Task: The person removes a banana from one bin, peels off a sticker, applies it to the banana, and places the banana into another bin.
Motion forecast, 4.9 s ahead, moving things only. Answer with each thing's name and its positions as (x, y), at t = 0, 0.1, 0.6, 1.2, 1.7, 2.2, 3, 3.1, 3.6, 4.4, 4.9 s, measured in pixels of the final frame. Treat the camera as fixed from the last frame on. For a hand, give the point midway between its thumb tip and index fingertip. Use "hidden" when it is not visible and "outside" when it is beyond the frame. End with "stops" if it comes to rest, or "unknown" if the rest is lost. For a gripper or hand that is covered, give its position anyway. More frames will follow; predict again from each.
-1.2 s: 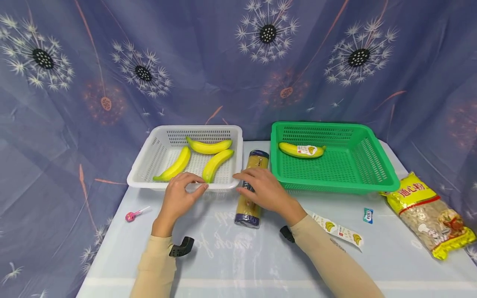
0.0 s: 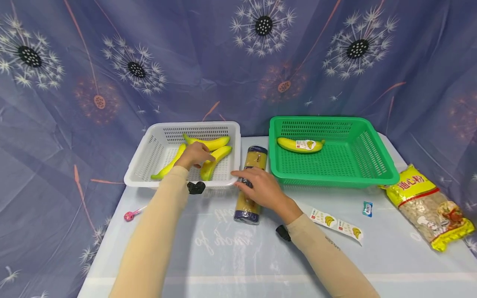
yellow banana: (215, 159) (215, 159) (214, 159) (209, 152) (198, 144) (203, 205) (237, 237) (238, 237) (241, 236) stops
left hand: (210, 156) (211, 159) (211, 162) (207, 153) (192, 148) (201, 206) (234, 241) (234, 241) (239, 240) stops
right hand: (232, 181) (233, 181) (233, 181) (233, 182) (234, 182) (234, 183) (234, 183) (234, 184) (246, 192) (285, 203) (297, 214)

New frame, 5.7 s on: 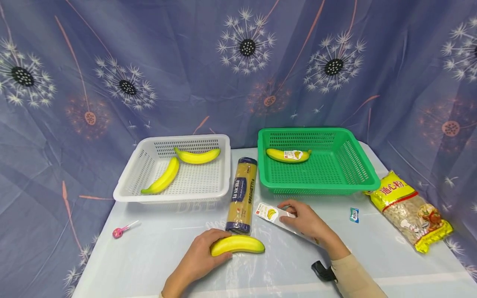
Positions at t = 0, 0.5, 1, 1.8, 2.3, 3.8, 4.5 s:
white strip of stickers: (301, 232) (300, 234) (299, 235) (286, 238) (283, 244) (280, 235) (311, 228)
banana picture sticker: (267, 213) (264, 217) (263, 218) (250, 225) (254, 229) (238, 224) (242, 239)
left hand: (232, 248) (232, 247) (233, 246) (245, 234) (254, 235) (233, 222) (235, 241)
right hand: (280, 215) (276, 217) (276, 218) (266, 223) (261, 222) (265, 226) (289, 213)

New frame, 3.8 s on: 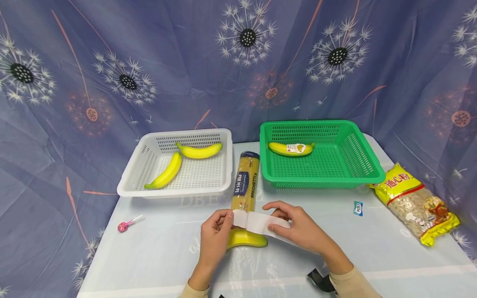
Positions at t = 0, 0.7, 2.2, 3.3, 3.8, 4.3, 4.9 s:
white strip of stickers: (282, 229) (314, 221) (303, 218) (295, 246) stops
banana picture sticker: (239, 219) (244, 233) (237, 232) (238, 234) (235, 235) (235, 241) (235, 241)
left hand: (234, 217) (236, 235) (233, 231) (230, 229) (228, 240) (225, 248) (224, 250)
right hand: (266, 220) (291, 207) (275, 206) (245, 234) (242, 236) stops

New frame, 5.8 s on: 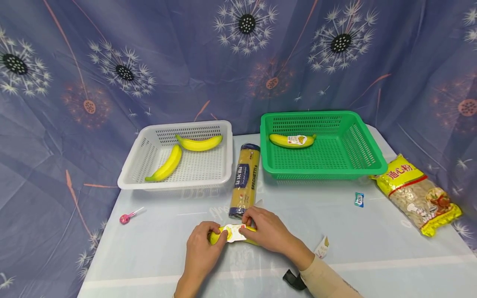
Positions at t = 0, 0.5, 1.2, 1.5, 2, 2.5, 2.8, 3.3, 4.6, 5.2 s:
yellow banana: (234, 233) (234, 234) (234, 234) (234, 234) (237, 233) (237, 234) (236, 235) (235, 235) (238, 233) (267, 195)
banana picture sticker: (235, 233) (235, 234) (235, 233) (235, 233) (236, 232) (236, 233) (235, 235) (235, 234) (240, 232) (271, 194)
left hand: (222, 237) (228, 235) (230, 236) (232, 239) (234, 236) (232, 237) (233, 239) (232, 238) stops
right hand: (242, 230) (241, 230) (238, 236) (239, 236) (240, 235) (240, 238) (240, 239) (239, 239) (247, 235) (279, 197)

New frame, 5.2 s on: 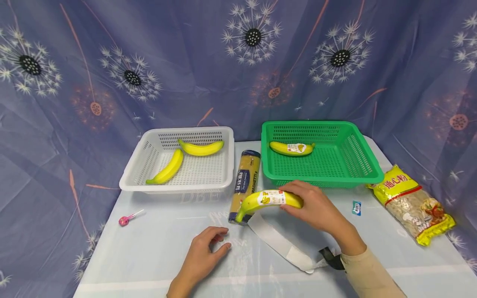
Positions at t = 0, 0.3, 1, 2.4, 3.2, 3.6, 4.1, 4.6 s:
yellow banana: (269, 199) (282, 181) (299, 158) stops
banana picture sticker: (272, 198) (286, 180) (304, 157) (301, 158) (297, 156) (294, 157) (298, 159) (298, 159)
left hand: (229, 241) (235, 238) (221, 196) (212, 189) stops
right hand: (280, 201) (295, 183) (313, 159) (309, 160) (309, 159) (305, 159) (304, 158) (287, 146)

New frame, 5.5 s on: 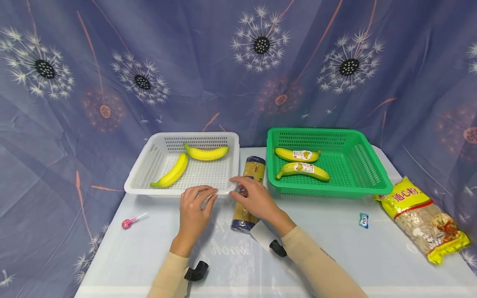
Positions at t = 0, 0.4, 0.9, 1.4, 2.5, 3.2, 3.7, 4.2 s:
yellow banana: (174, 173) (174, 173) (174, 173) (175, 173) (175, 165) (184, 160) (195, 177) (201, 217)
left hand: (216, 196) (215, 195) (189, 172) (175, 171) (175, 167) (182, 162) (192, 182) (195, 225)

